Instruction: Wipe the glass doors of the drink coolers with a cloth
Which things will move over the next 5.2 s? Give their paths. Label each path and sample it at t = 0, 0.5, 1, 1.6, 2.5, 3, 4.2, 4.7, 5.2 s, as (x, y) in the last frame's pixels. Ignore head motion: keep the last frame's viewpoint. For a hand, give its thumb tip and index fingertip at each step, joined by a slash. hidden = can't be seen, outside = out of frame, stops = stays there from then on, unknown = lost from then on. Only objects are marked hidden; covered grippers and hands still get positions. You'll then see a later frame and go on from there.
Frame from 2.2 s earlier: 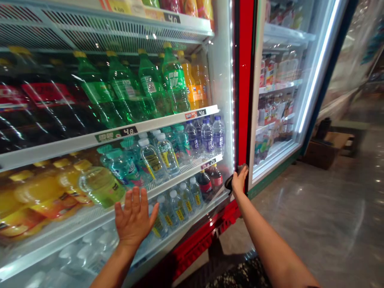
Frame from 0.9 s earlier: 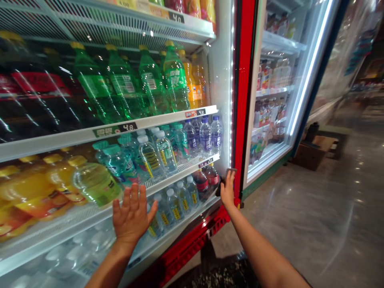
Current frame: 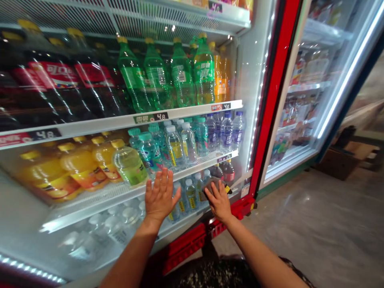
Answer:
gray and yellow cleaning cloth: (214, 187) (212, 191) (206, 195) (213, 167) (188, 204) (174, 214) (156, 211) (138, 225) (131, 240)
left hand: (178, 187)/(171, 173) (178, 188)/(171, 174) (178, 190)/(171, 175) (174, 190)/(171, 175) (145, 241)/(128, 231) (138, 245)/(116, 233) unknown
right hand: (214, 196)/(209, 184) (210, 199)/(206, 188) (201, 202)/(195, 197) (204, 180)/(210, 167) (184, 209)/(175, 208) (175, 219)/(158, 226) (157, 225)/(137, 225) (143, 235)/(118, 245) (137, 248)/(108, 259)

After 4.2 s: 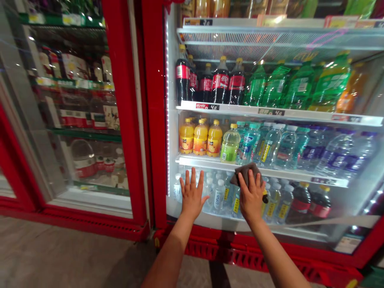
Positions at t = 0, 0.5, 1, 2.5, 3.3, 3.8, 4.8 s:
gray and yellow cleaning cloth: (248, 177) (235, 177) (224, 186) (170, 175) (166, 171) (166, 180) (178, 197)
right hand: (240, 190)/(236, 177) (231, 190)/(224, 180) (221, 197)/(211, 187) (171, 184)/(157, 180) (164, 184)/(152, 180) (163, 193)/(153, 188) (177, 207)/(165, 201)

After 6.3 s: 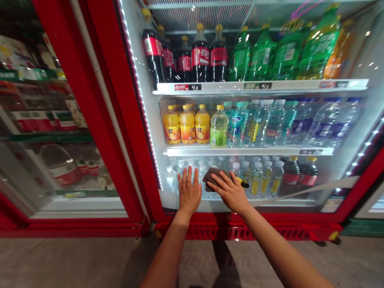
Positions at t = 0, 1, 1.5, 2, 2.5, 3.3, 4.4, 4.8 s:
gray and yellow cleaning cloth: (218, 178) (247, 172) (271, 168) (298, 170) (314, 171) (338, 176) (335, 194) (327, 202)
left hand: (199, 184)/(197, 170) (220, 185)/(223, 172) (234, 191)/(239, 177) (241, 194)/(248, 180) (246, 193)/(255, 178) (261, 189)/(275, 175) (260, 190)/(272, 176) (259, 190)/(270, 176)
right hand: (220, 190)/(209, 183) (245, 185)/(238, 174) (265, 183)/(263, 169) (284, 182)/(294, 168) (300, 178)/(319, 166) (326, 180)/(345, 168) (335, 187)/(359, 179) (325, 194)/(348, 191)

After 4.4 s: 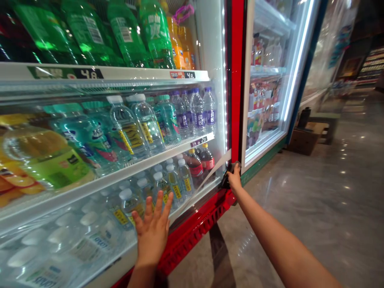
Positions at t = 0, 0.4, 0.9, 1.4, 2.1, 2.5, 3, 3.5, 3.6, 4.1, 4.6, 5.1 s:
gray and yellow cleaning cloth: (230, 174) (228, 183) (225, 180) (224, 177) (228, 170) (221, 173) (204, 187) (181, 209) (186, 221) (178, 216) (160, 223) (151, 227)
right hand: (228, 168)/(237, 156) (225, 177)/(236, 166) (221, 182)/(229, 168) (219, 185)/(225, 169) (224, 174)/(230, 160) (215, 178)/(222, 165) (199, 199)/(201, 185) (181, 220)/(169, 215) (184, 227)/(171, 229) (179, 225)/(165, 224) (160, 238)/(143, 232) (149, 245)/(130, 240)

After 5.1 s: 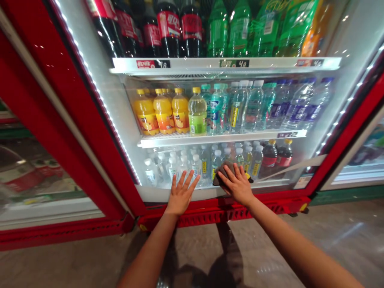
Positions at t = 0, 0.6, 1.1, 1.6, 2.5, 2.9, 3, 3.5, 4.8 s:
gray and yellow cleaning cloth: (229, 174) (214, 172) (210, 172) (199, 180) (173, 196) (154, 199) (156, 201) (140, 199) (161, 198)
left hand: (190, 191)/(199, 177) (184, 191)/(191, 177) (174, 194)/(179, 178) (164, 198)/(166, 181) (144, 207)/(137, 189) (141, 209)/(133, 193) (140, 209)/(131, 194) (135, 218)/(127, 202) (135, 222)/(126, 205)
right hand: (224, 185)/(218, 174) (212, 184)/(203, 174) (211, 183)/(197, 177) (196, 190)/(185, 188) (173, 205)/(159, 203) (153, 210)/(141, 208) (153, 209)/(140, 208) (140, 209)/(123, 208) (161, 212)/(146, 209)

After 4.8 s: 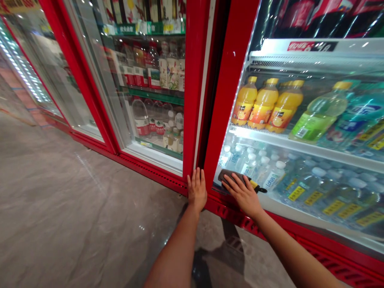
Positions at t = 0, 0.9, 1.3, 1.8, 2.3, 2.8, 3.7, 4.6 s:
gray and yellow cleaning cloth: (235, 180) (259, 182) (271, 186) (295, 195) (314, 198) (345, 210) (383, 228) outside
left hand: (204, 188)/(202, 171) (227, 184)/(234, 171) (235, 188)/(247, 176) (246, 191)/(261, 181) (258, 192)/(277, 184) (278, 199)/(298, 191) (296, 211)/(326, 210) (321, 224)/(356, 224)
right hand: (231, 192)/(221, 183) (254, 194)/(245, 185) (269, 199)/(259, 188) (290, 206)/(280, 195) (307, 209)/(297, 197) (337, 221)/(325, 205) (359, 230)/(374, 218) outside

